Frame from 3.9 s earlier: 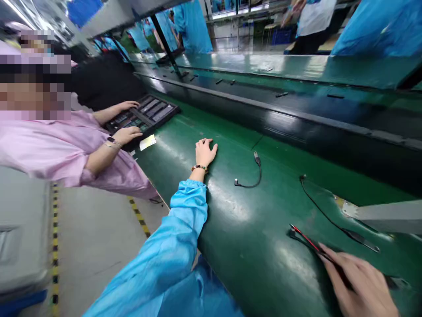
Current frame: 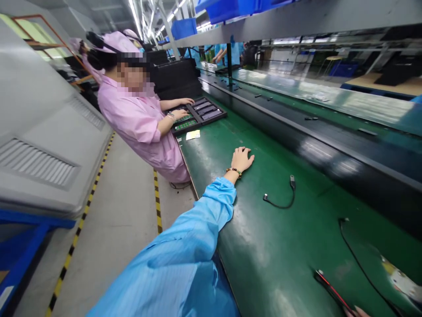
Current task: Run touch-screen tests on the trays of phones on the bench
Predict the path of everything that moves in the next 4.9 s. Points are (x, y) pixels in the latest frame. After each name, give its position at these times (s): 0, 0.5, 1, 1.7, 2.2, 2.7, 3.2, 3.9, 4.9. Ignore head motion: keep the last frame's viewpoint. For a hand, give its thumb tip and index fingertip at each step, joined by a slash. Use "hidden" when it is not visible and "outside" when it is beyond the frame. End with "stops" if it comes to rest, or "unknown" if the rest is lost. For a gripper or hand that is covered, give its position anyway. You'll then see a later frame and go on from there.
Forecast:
red and black cable bunch: hidden hidden (346, 305) outside (356, 308) outside (374, 297) (355, 259) (326, 261)
short black angled-plug cable: (290, 203) (290, 203) (290, 203) (290, 203) (290, 203) (290, 203) (321, 223) (344, 272) (342, 297)
longer black USB adapter cable: (364, 273) (364, 273) (364, 273) (364, 273) (364, 273) (364, 273) (364, 273) (364, 273) (344, 267)

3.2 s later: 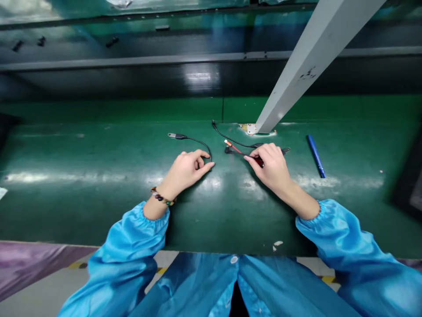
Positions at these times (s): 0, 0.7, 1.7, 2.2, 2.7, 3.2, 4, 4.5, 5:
red and black cable bunch: (247, 156) (233, 145) (223, 164) (221, 164) (223, 163) (222, 164) (226, 165) (225, 165) (218, 163)
short black angled-plug cable: (203, 144) (231, 159) (239, 174) (236, 170) (235, 168) (233, 168) (234, 169) (234, 169) (230, 167)
longer black USB adapter cable: (235, 143) (235, 143) (223, 162) (220, 163) (224, 162) (225, 158) (233, 161) (236, 158) (228, 155)
left hand: (212, 164)/(208, 160) (224, 172)/(227, 165) (217, 167)/(214, 165) (216, 167)/(214, 165) (215, 166)/(215, 164) (211, 160)/(212, 158) (218, 166)/(219, 159) (216, 163)/(217, 153) (208, 158)/(212, 151)
right hand: (248, 157)/(252, 160) (224, 152)/(232, 145) (229, 168)/(233, 164) (235, 165)/(238, 163) (242, 168)/(241, 163) (243, 161)/(241, 161) (252, 163)/(250, 161) (255, 161)/(253, 158) (254, 153)/(251, 151)

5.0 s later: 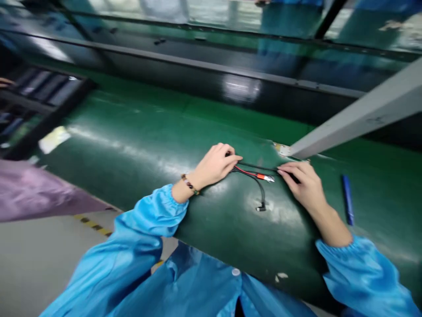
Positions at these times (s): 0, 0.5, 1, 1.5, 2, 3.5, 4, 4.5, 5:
red and black cable bunch: (245, 172) (252, 174) (254, 172) (258, 170) (256, 163) (251, 165) (252, 164) (248, 168) (248, 165)
left hand: (238, 163)/(243, 159) (246, 178)/(248, 174) (246, 175)/(245, 171) (242, 169)/(240, 168) (242, 162)/(237, 159) unknown
right hand: (283, 175)/(281, 172) (275, 181)/(273, 175) (277, 181)/(279, 173) (288, 174)/(295, 168) (277, 178)/(281, 173) (276, 171)/(272, 164) (272, 179)/(266, 177) (269, 182)/(264, 180) (265, 183)/(266, 183)

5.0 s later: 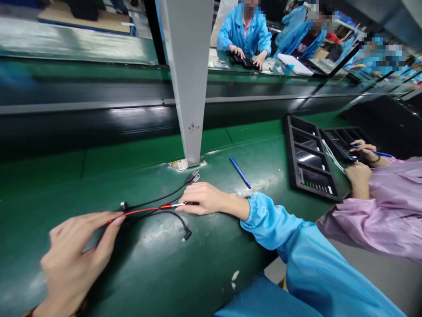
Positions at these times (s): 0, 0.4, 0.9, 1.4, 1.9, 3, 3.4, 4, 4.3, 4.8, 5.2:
red and black cable bunch: (144, 210) (144, 211) (147, 214) (150, 216) (157, 209) (155, 213) (158, 213) (164, 211) stops
left hand: (125, 220)/(121, 220) (126, 222)/(122, 227) (125, 223)/(128, 230) (130, 226)/(134, 228) (135, 221)/(137, 217) (139, 222)/(138, 221) (136, 221)/(137, 225) (144, 222)/(142, 223) (144, 222)/(143, 222) stops
right hand: (176, 212)/(182, 208) (178, 205)/(182, 203) (178, 208)/(180, 202) (178, 209)/(177, 200) (182, 202)/(179, 200) (185, 203)/(181, 202) (186, 207)/(179, 202) (188, 205)/(184, 202) stops

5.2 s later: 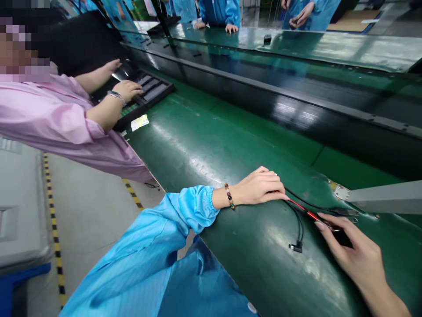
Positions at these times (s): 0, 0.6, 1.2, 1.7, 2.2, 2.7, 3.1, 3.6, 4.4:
right hand: (319, 226)/(320, 217) (321, 227)/(319, 226) (320, 227)/(318, 221) (319, 228)/(320, 223) (319, 227)/(319, 218) (316, 229)/(319, 226) (318, 228)/(321, 227) (318, 227)/(319, 221) (318, 229)/(317, 220)

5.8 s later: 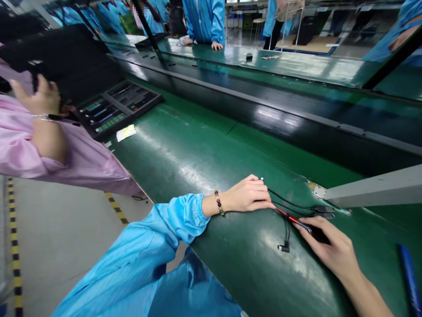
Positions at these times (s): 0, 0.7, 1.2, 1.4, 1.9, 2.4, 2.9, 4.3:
red and black cable bunch: (282, 213) (281, 214) (281, 211) (281, 213) (281, 211) (281, 210) (283, 213) (277, 203)
left hand: (274, 209)/(266, 205) (274, 211)/(268, 207) (273, 211)/(270, 207) (274, 211)/(269, 206) (274, 211)/(270, 206) (274, 212)/(270, 207) (273, 210)/(267, 204) (268, 199)/(261, 199)

